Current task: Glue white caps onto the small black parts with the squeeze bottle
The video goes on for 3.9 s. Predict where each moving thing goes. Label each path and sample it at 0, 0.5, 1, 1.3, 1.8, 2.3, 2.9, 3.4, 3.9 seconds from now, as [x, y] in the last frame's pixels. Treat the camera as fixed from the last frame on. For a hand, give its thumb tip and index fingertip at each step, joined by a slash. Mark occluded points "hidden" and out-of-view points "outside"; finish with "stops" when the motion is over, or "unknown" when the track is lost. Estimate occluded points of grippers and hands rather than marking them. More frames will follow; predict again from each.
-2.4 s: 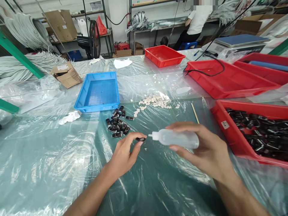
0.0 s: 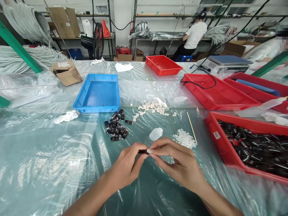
small black part: [143, 152] [145, 154] [131, 148] [127, 151] [137, 151] [141, 157] [143, 163] [146, 166] [143, 163]
white oval cap: [149, 151] [150, 152] [147, 152] [145, 151] [142, 151] [146, 157] [147, 163] hidden hidden
tiny white plastic insert: [143, 154] [143, 154] [143, 154] [145, 156] [148, 159] hidden hidden hidden hidden
left hand: [147, 156]/[150, 154] [147, 156]/[153, 155] [141, 147]/[138, 151] [137, 147]/[133, 146] [142, 156]/[141, 152] [146, 165]/[144, 159] [146, 170]/[149, 164] [145, 176]/[155, 170] [146, 172]/[150, 168]
right hand: [153, 156]/[151, 156] [155, 160]/[151, 158] [149, 147]/[146, 145] [147, 155]/[147, 159] [148, 160]/[150, 161] [148, 162]/[150, 163] [147, 166]/[147, 164] [147, 169]/[148, 167] [148, 164]/[148, 164]

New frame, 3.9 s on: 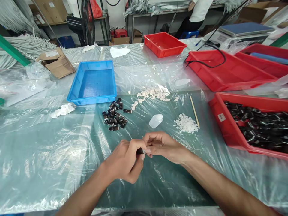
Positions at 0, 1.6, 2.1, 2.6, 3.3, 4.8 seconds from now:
translucent squeeze bottle: [156, 121] [156, 121] [156, 121] [157, 121] [168, 140] [179, 131]
small black part: [140, 151] [119, 123] hidden hidden hidden hidden
small black part: hidden hidden [146, 144] [134, 129] [139, 133] [142, 138]
left hand: [143, 159]/[147, 155] [123, 124]/[124, 115] [148, 149]/[150, 142] [136, 130]/[137, 128] [138, 134]/[144, 132] [142, 140]/[147, 136]

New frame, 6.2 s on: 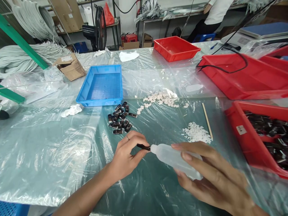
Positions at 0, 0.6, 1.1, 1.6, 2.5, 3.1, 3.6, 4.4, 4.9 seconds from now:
translucent squeeze bottle: [176, 159] [184, 126] [152, 135] stops
small black part: [144, 147] [145, 148] [143, 147] [135, 141] [145, 154] [142, 153] [136, 152] [136, 154] [140, 155]
white oval cap: hidden hidden hidden hidden [149, 154] [145, 151] [144, 152] [142, 152] [147, 155]
left hand: [147, 146]/[150, 149] [148, 148]/[150, 150] [148, 151]/[148, 149] [138, 144]/[139, 144] [152, 158]/[151, 157] [148, 154]/[151, 155] [146, 150]/[143, 157] [147, 155]/[142, 151] [150, 159]/[147, 154]
right hand: [179, 166]/[182, 155] [179, 134]/[176, 121] [155, 129]/[153, 117] [149, 101]/[149, 100] [155, 158]/[149, 159] [163, 159]/[152, 151] [184, 126]/[184, 129] unknown

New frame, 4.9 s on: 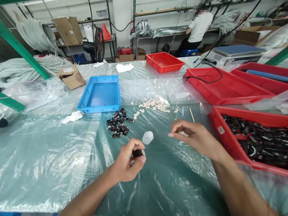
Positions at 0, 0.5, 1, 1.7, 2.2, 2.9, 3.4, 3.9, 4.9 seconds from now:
small black part: [138, 153] [136, 150] [143, 157] [144, 161] [145, 163] [135, 155] [129, 150] [126, 127] hidden
left hand: [146, 156]/[143, 152] [143, 149]/[144, 149] [142, 151]/[143, 155] [143, 156]/[141, 159] [143, 161]/[145, 162] [150, 169]/[148, 166] [137, 148]/[131, 148] [126, 127]/[121, 119] [133, 145]/[132, 146]
right hand: [168, 134]/[173, 136] [148, 167]/[153, 162] [147, 159]/[150, 163] [146, 161]/[149, 165] [146, 168]/[147, 169] [146, 177]/[151, 176] [169, 128]/[171, 133] [229, 105]/[226, 107] [152, 147]/[150, 138]

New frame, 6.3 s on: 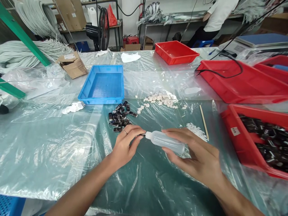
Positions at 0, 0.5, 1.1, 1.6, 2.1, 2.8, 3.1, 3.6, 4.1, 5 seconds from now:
translucent squeeze bottle: [166, 142] [167, 142] [168, 148] [173, 129] [168, 135] [169, 144] [169, 145] [175, 129] [149, 131] [149, 131]
small black part: [142, 135] [144, 136] [144, 137] [137, 135] [140, 134] [143, 136] [144, 138] [143, 136] [141, 138] [143, 145]
left hand: [141, 136]/[151, 133] [141, 137]/[153, 134] [142, 138]/[154, 133] [145, 137]/[146, 130] [141, 136]/[150, 132] [143, 139]/[155, 134] [143, 139]/[156, 134] [143, 139]/[153, 134] [142, 141]/[149, 138] [146, 149]/[150, 148]
right hand: [165, 148]/[164, 134] [168, 150]/[167, 135] [167, 155]/[167, 141] [176, 131]/[173, 124] [167, 142]/[169, 130] [168, 153]/[168, 140] [169, 154]/[165, 142] [170, 135]/[170, 121] [154, 131]/[152, 119] [155, 144]/[150, 143]

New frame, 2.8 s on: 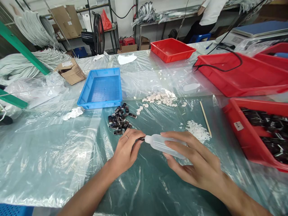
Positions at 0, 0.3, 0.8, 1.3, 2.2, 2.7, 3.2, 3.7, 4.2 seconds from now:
translucent squeeze bottle: [167, 146] [168, 147] [174, 129] [149, 132] stops
small black part: [141, 139] [142, 140] [142, 139] [140, 140] [142, 148] [143, 153] [145, 159] [149, 156] [144, 151]
white oval cap: hidden hidden hidden hidden [147, 144] [148, 151] [150, 152] [152, 153] [147, 148]
left hand: [142, 141]/[153, 135] [142, 142]/[154, 136] [142, 142]/[151, 136] [141, 143]/[147, 140] [145, 152]/[149, 150] [149, 153]/[154, 157] [152, 162]/[157, 165] [154, 160]/[157, 163] [150, 152]/[152, 155]
right hand: [167, 155]/[164, 143] [169, 155]/[161, 144] [169, 135]/[168, 122] [153, 132]/[151, 120] [154, 147]/[148, 146] [155, 157]/[148, 156] [158, 168]/[148, 162] [156, 156]/[151, 156] [161, 144]/[153, 141]

